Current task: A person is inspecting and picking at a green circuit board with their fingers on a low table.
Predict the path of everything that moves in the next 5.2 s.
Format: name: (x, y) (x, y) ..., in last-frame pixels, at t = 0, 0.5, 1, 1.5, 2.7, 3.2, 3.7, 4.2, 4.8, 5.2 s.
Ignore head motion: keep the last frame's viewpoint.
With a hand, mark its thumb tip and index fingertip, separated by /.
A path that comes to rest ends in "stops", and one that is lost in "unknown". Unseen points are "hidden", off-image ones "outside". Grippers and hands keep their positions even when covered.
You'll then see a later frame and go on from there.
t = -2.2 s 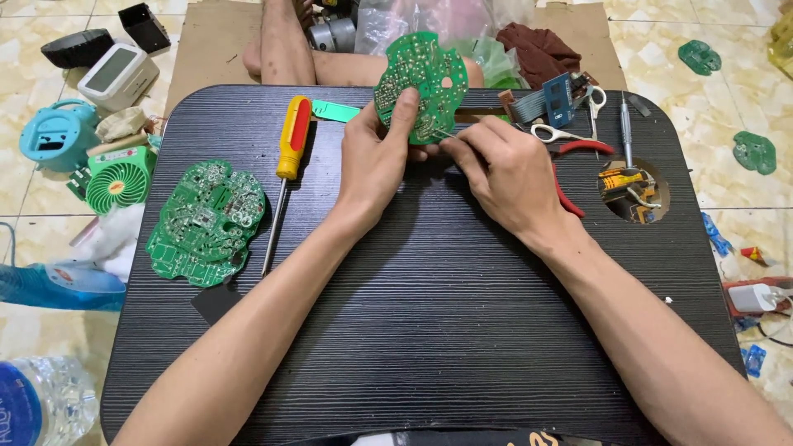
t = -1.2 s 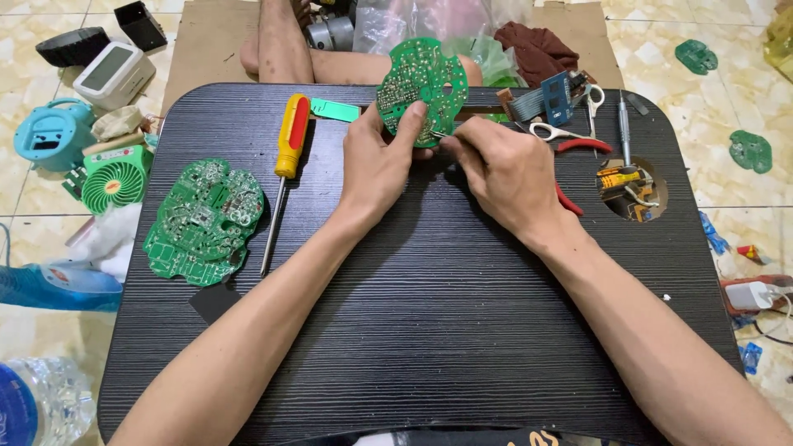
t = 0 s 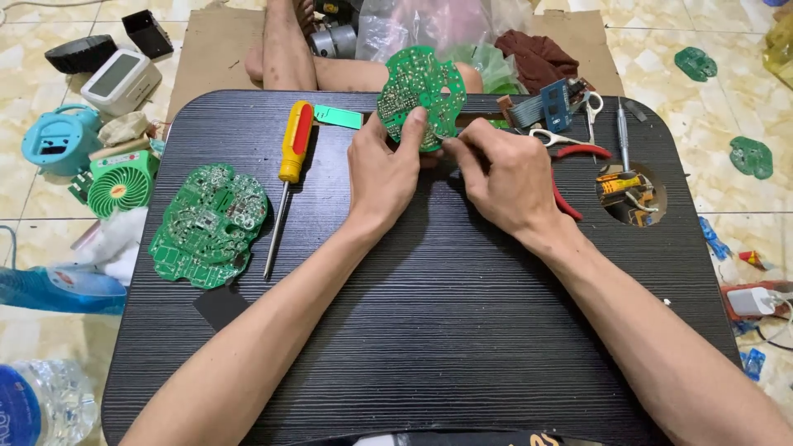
thin metal tweezers: (447, 139) (446, 137) (451, 132) (447, 135) (446, 134) (433, 149) (446, 132) stops
left hand: (430, 110)/(427, 130) (421, 107)/(425, 129) (423, 104)/(421, 125) (427, 105)/(429, 126) (427, 105)/(424, 123) (414, 105)/(414, 119) (425, 106)/(424, 122) (424, 102)/(419, 121) (425, 106)/(426, 126) (429, 111)/(428, 132)
right hand: (450, 141)/(461, 154) (449, 140)/(461, 153) (451, 133)/(464, 144) (448, 138)/(461, 149) (444, 139)/(459, 148) (435, 157)/(452, 169) (444, 136)/(459, 147) (449, 136)/(463, 151) (443, 136)/(459, 146) (439, 137)/(465, 157)

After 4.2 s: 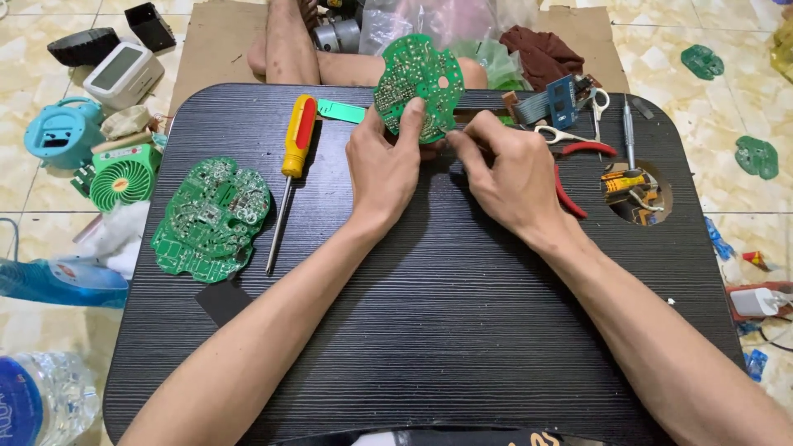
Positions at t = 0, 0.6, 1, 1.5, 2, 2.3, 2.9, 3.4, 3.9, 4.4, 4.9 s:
left hand: (426, 100)/(421, 120) (428, 104)/(428, 125) (432, 109)/(430, 130) (425, 102)/(423, 115) (416, 104)/(420, 121) (419, 99)/(421, 117) (424, 106)/(423, 121) (421, 103)/(422, 118) (423, 102)/(420, 119) (421, 108)/(422, 129) (415, 111)/(414, 130)
right hand: (451, 134)/(465, 149) (445, 135)/(462, 145) (441, 136)/(467, 156) (439, 132)/(463, 145) (458, 120)/(476, 138) (446, 132)/(461, 144) (450, 136)/(468, 152) (448, 131)/(461, 144) (455, 125)/(463, 143) (443, 136)/(464, 152) (438, 140)/(459, 153)

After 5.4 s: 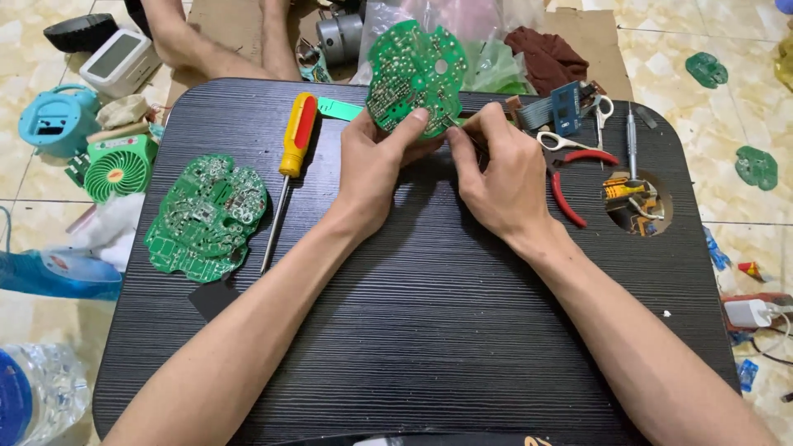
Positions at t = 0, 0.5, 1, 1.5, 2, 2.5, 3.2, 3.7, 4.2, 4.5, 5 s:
green circuit board: (416, 79) (411, 97) (410, 95) (413, 99) (413, 98) (407, 97) (408, 96) (395, 89) (407, 96) (413, 87) (416, 84)
thin metal tweezers: (457, 124) (470, 121) (465, 127) (464, 127) (466, 125) (467, 120) (478, 114) (468, 144) (484, 117) (466, 132) (467, 131)
left hand: (425, 109)/(417, 109) (436, 114)/(430, 110) (436, 114)/(432, 117) (435, 114)/(437, 117) (435, 117)/(436, 115) (428, 114)/(432, 114) (435, 118)/(438, 123) (424, 114)/(414, 113) (433, 116)/(420, 114) (436, 115)/(426, 118) (428, 106)/(432, 115)
right hand: (451, 130)/(462, 136) (467, 126)/(466, 131) (461, 132)/(467, 140) (464, 130)/(469, 143) (467, 129)/(470, 138) (471, 124)/(473, 135) (482, 117)/(485, 128) (472, 149)/(487, 151) (481, 123)/(484, 129) (460, 139)/(468, 138) (461, 136)/(473, 141)

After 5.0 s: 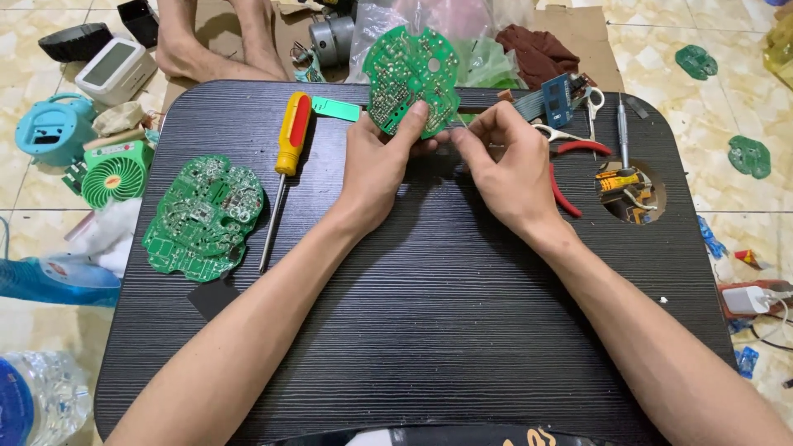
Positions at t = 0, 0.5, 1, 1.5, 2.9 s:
green circuit board: (411, 82) (412, 80) (410, 82) (417, 85) (438, 93)
thin metal tweezers: (463, 128) (468, 143) (468, 145) (462, 142) (476, 139)

